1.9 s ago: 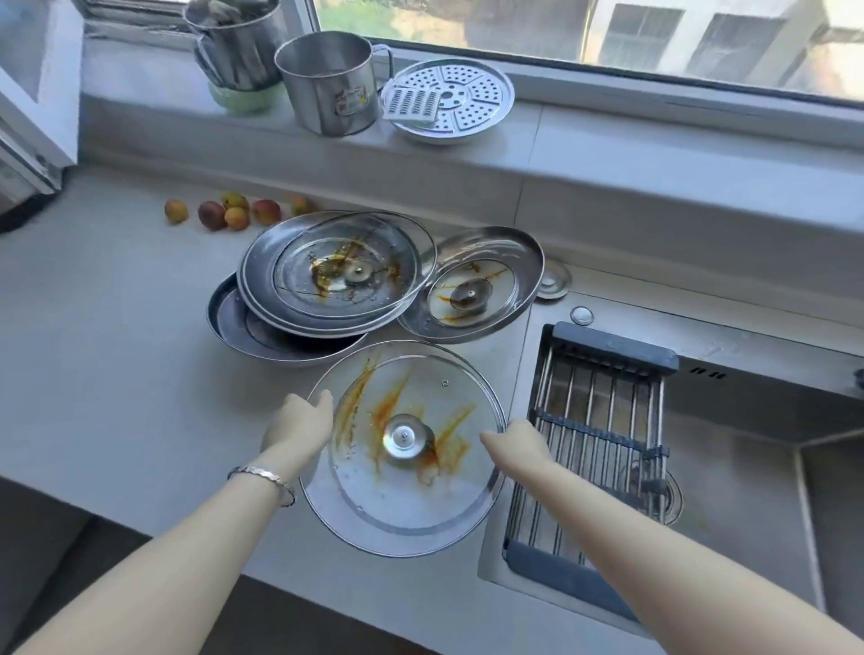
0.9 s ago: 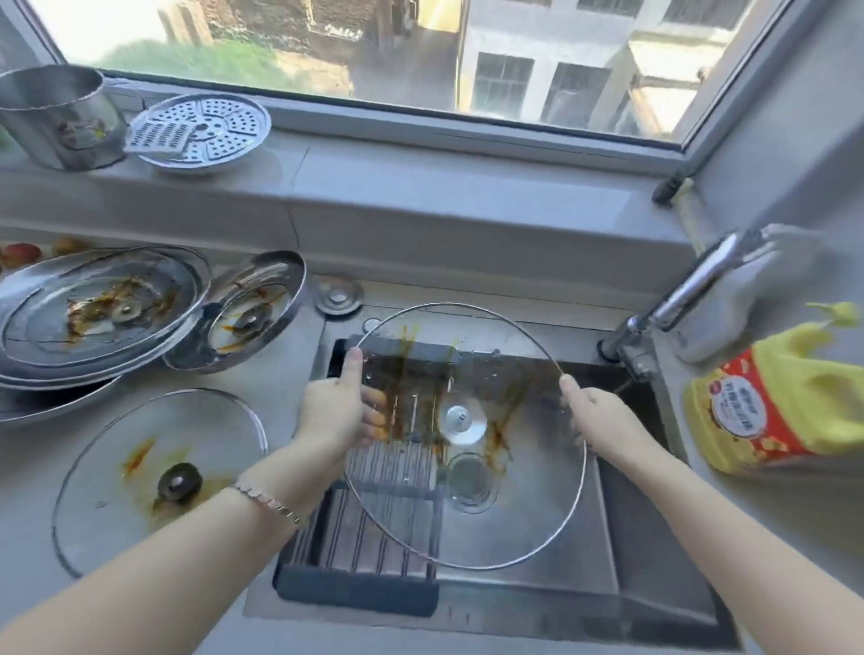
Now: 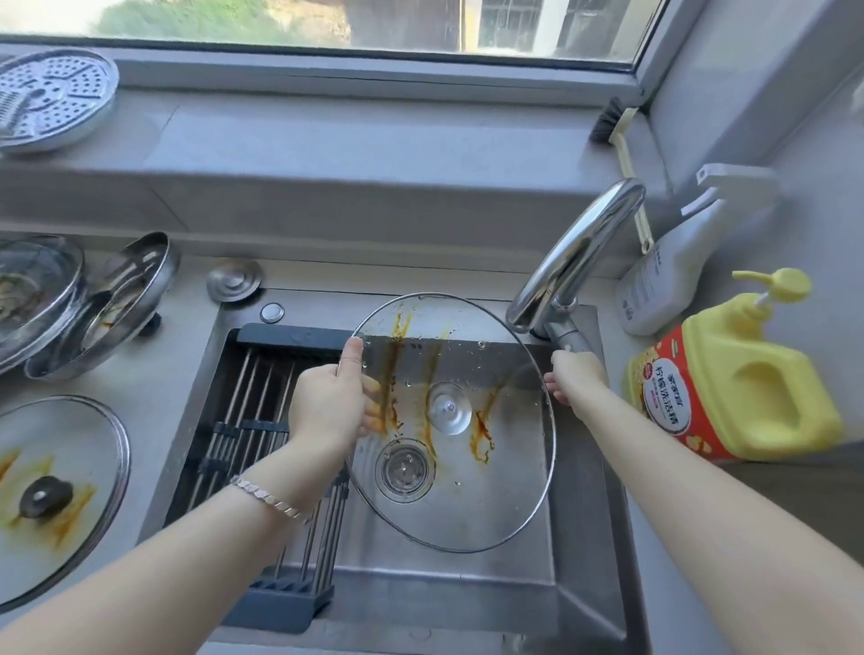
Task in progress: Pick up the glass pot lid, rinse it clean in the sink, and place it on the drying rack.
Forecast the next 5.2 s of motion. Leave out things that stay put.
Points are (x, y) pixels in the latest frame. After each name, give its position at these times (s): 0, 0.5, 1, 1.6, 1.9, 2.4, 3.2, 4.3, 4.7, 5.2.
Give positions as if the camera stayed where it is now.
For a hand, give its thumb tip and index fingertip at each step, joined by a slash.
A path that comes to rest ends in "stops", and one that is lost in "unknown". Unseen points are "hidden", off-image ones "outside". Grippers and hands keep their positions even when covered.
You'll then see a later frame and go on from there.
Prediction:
glass pot lid with silver knob: (450, 421) (457, 422) (469, 437) (479, 462) (473, 481) (469, 489) (413, 426) (424, 391) (452, 419) (506, 480)
left hand: (354, 332)/(376, 388) (352, 334)/(380, 389) (353, 349)/(384, 405) (350, 373)/(385, 431) (340, 380)/(378, 443) (338, 392)/(371, 456) (289, 364)/(330, 421) (279, 370)/(338, 414) (300, 404)/(355, 442) (360, 423)/(401, 474)
right hand: (556, 361)/(548, 364) (562, 367)/(553, 377) (417, 433)/(435, 362) (408, 448)/(423, 369) (407, 394)/(431, 334) (370, 410)/(385, 339) (424, 477)/(460, 399) (363, 443)/(394, 356) (365, 524)/(355, 482) (418, 443)/(424, 366)

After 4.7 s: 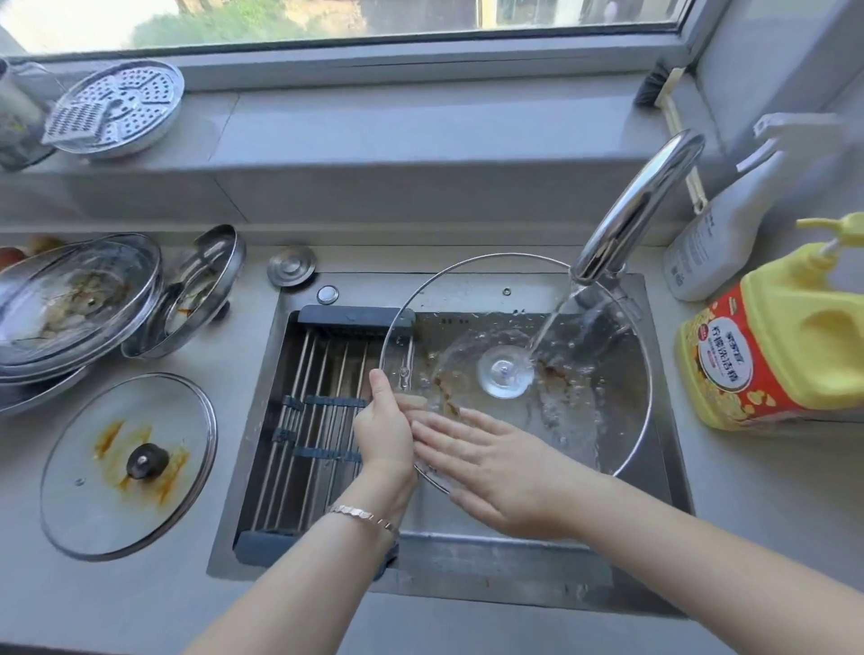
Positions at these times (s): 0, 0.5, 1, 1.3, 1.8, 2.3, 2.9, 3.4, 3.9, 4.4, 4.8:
glass pot lid with silver knob: (514, 378) (570, 433) (498, 436) (525, 462) (567, 427) (503, 402) (507, 407) (469, 366) (457, 379) (481, 379) (506, 428)
left hand: (373, 368)/(424, 403) (428, 384)/(468, 431) (376, 391)/(413, 438) (409, 425)/(405, 463) (587, 453)/(598, 430) (431, 334)/(475, 361) (419, 339)/(465, 359) (355, 336)/(409, 349) (346, 350)/(403, 361) (375, 353)/(430, 364) (393, 367)/(442, 395)
right hand: (442, 471)/(425, 439) (486, 397)/(485, 330) (598, 393)/(626, 365) (618, 438)/(604, 415) (631, 382)/(627, 394) (455, 366)/(470, 319) (437, 383)/(431, 325) (454, 426)/(446, 374) (506, 390)/(544, 357) (469, 429)/(514, 364) (552, 345)/(561, 313)

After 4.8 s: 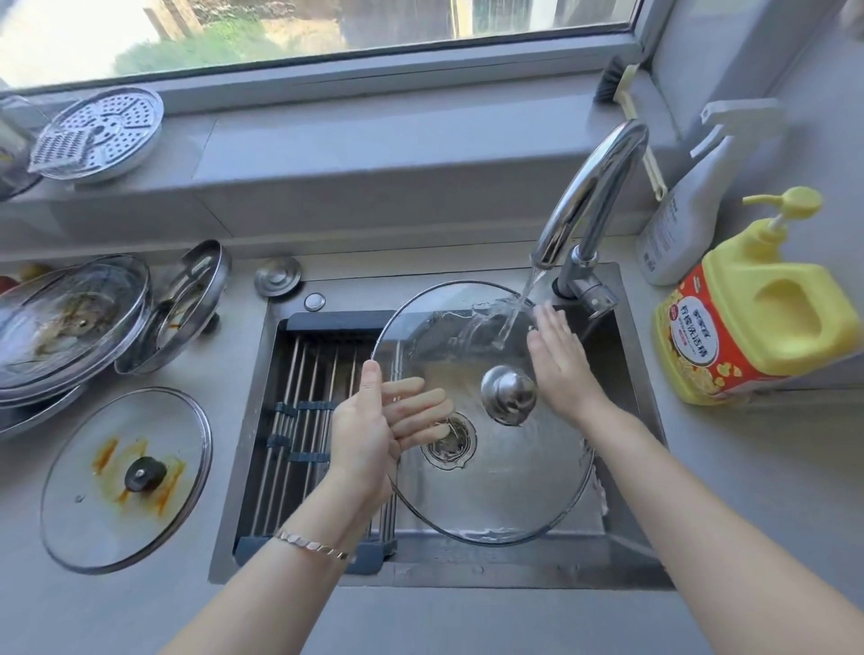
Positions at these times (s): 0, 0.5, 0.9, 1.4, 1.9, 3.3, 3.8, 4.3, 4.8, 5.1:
glass pot lid with silver knob: (483, 412) (483, 425) (482, 416) (460, 402) (451, 370) (519, 369) (469, 453) (469, 432) (514, 407) (538, 406)
left hand: (373, 360)/(422, 385) (398, 359)/(439, 389) (405, 346)/(446, 377) (385, 344)/(427, 371) (351, 319)/(401, 343) (406, 367)/(422, 385) (383, 396)/(401, 400) (361, 358)/(367, 379) (388, 377)/(434, 386) (429, 411)/(481, 432)
right hand: (527, 333)/(535, 302) (434, 351)/(438, 307) (436, 342)/(441, 296) (490, 347)/(502, 361) (495, 318)/(483, 336) (611, 327)/(609, 355) (551, 436)/(544, 457) (521, 441)/(512, 423) (584, 389)/(574, 345) (591, 339)/(569, 308)

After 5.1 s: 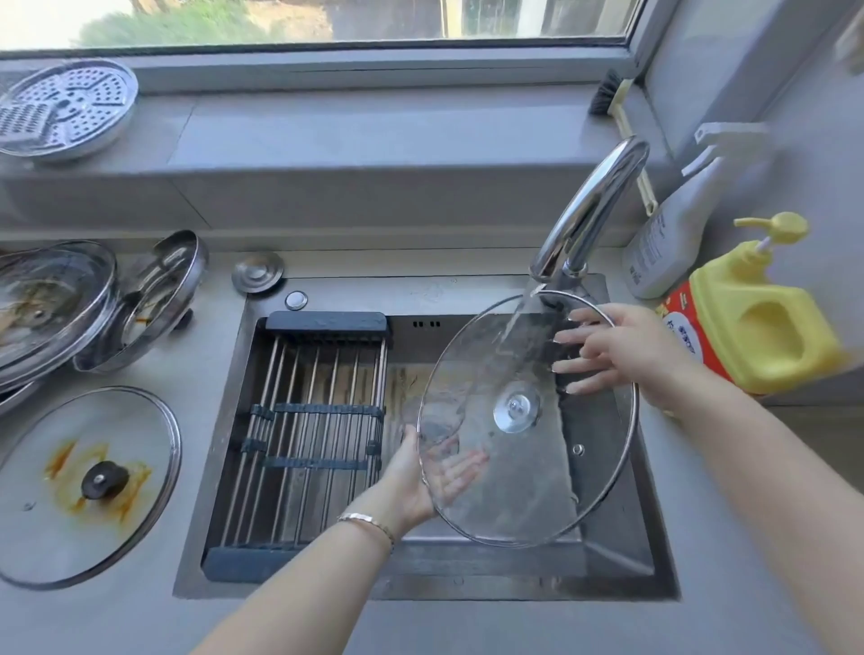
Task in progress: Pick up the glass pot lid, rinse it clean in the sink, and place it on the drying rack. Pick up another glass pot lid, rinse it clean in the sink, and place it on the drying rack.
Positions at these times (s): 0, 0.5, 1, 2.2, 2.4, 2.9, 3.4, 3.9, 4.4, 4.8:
glass pot lid with silver knob: (527, 417) (437, 395) (401, 414) (470, 434) (446, 442) (349, 443) (338, 420) stops
left hand: (415, 418)/(467, 441) (370, 335)/(389, 351) (369, 348)/(378, 365) (322, 442)/(334, 436) (279, 459)/(296, 449) (224, 493)/(239, 489) (244, 486)/(262, 483) (255, 493)/(255, 484) (57, 491)/(74, 495) (9, 525)/(32, 500)
right hand: (583, 352)/(562, 320) (556, 382)/(572, 360) (529, 347)/(549, 324) (485, 388)/(468, 398) (465, 387)/(448, 395) (411, 400)/(405, 404) (407, 393)/(410, 392) (401, 413)/(426, 405) (168, 454)/(203, 458) (172, 485)/(159, 480)

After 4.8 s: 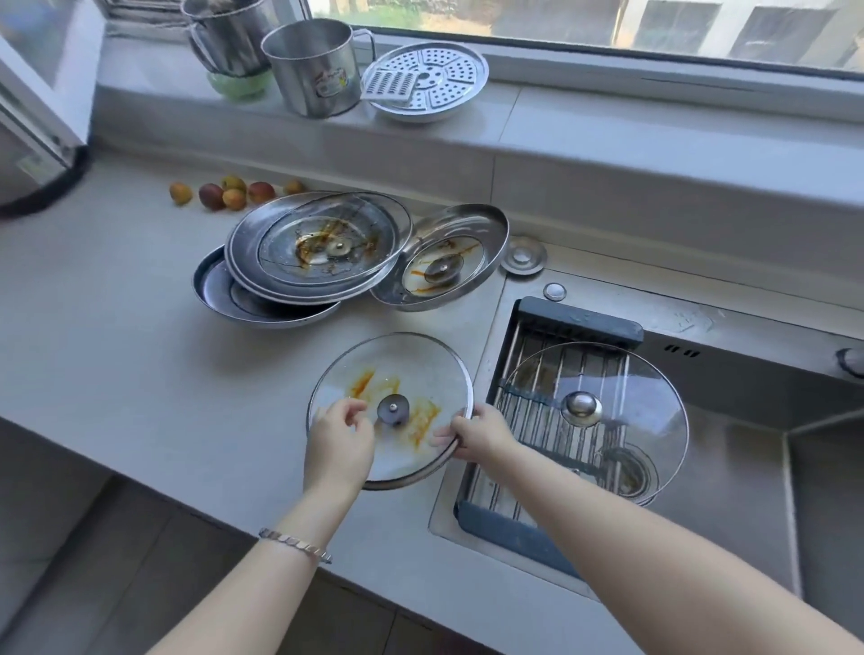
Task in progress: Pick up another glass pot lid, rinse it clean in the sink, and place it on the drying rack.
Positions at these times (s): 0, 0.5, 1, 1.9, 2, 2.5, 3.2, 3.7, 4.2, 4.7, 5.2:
glass pot lid with black knob: (390, 409) (668, 452) (801, 455) (830, 425) (832, 426) (859, 458) outside outside (833, 422) (827, 404) (805, 374)
left hand: (356, 418)/(364, 403) (575, 388)/(603, 421) (754, 373)/(754, 411) (788, 338)/(793, 377) (789, 340)/(797, 378) (807, 361)/(812, 401) (823, 375)/(834, 418) (825, 378)/(839, 425) (799, 344)/(804, 382) (794, 337)/(803, 374) (775, 319)/(790, 353)
right hand: (456, 429)/(448, 421) (785, 484)/(786, 470) outside outside outside (841, 455)/(816, 381) outside/(845, 356) (848, 405)/(842, 348) (856, 423)/outside outside outside

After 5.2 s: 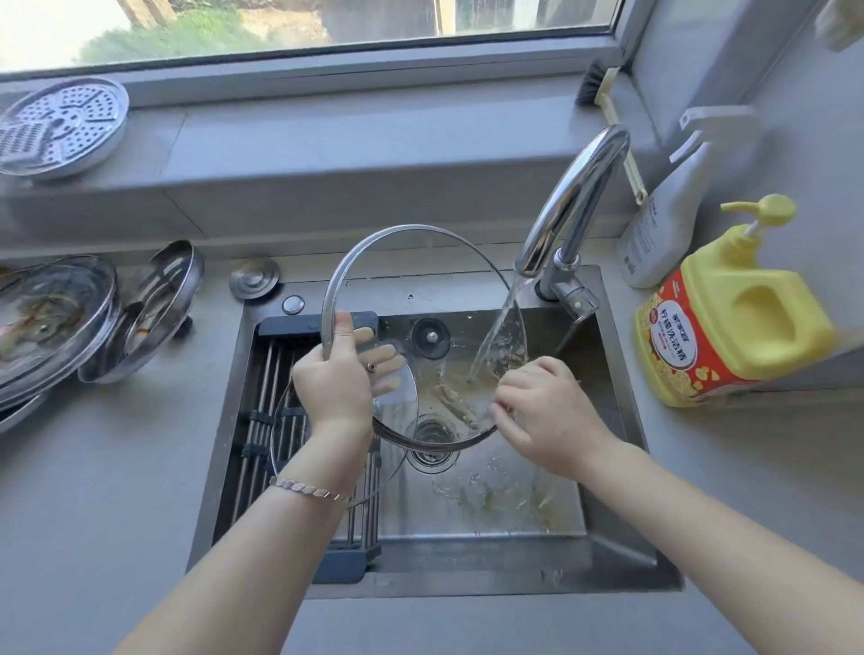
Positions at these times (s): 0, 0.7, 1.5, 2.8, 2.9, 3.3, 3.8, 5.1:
glass pot lid with black knob: (425, 338) (488, 363) (525, 397) (512, 375) (499, 346) (509, 376) (510, 377) (454, 362)
left hand: (342, 309)/(372, 333) (391, 323)/(423, 355) (408, 334)/(451, 373) (556, 378)/(549, 386) (514, 344)/(516, 367) (452, 305)/(488, 324) (447, 305)/(482, 321) (374, 338)/(423, 353)
right hand: (494, 400)/(501, 422) (434, 435)/(402, 424) (450, 395)/(447, 324) (540, 325)/(545, 341) (514, 296)/(511, 324) (457, 378)/(457, 315) (450, 364)/(448, 304) (464, 378)/(514, 350)

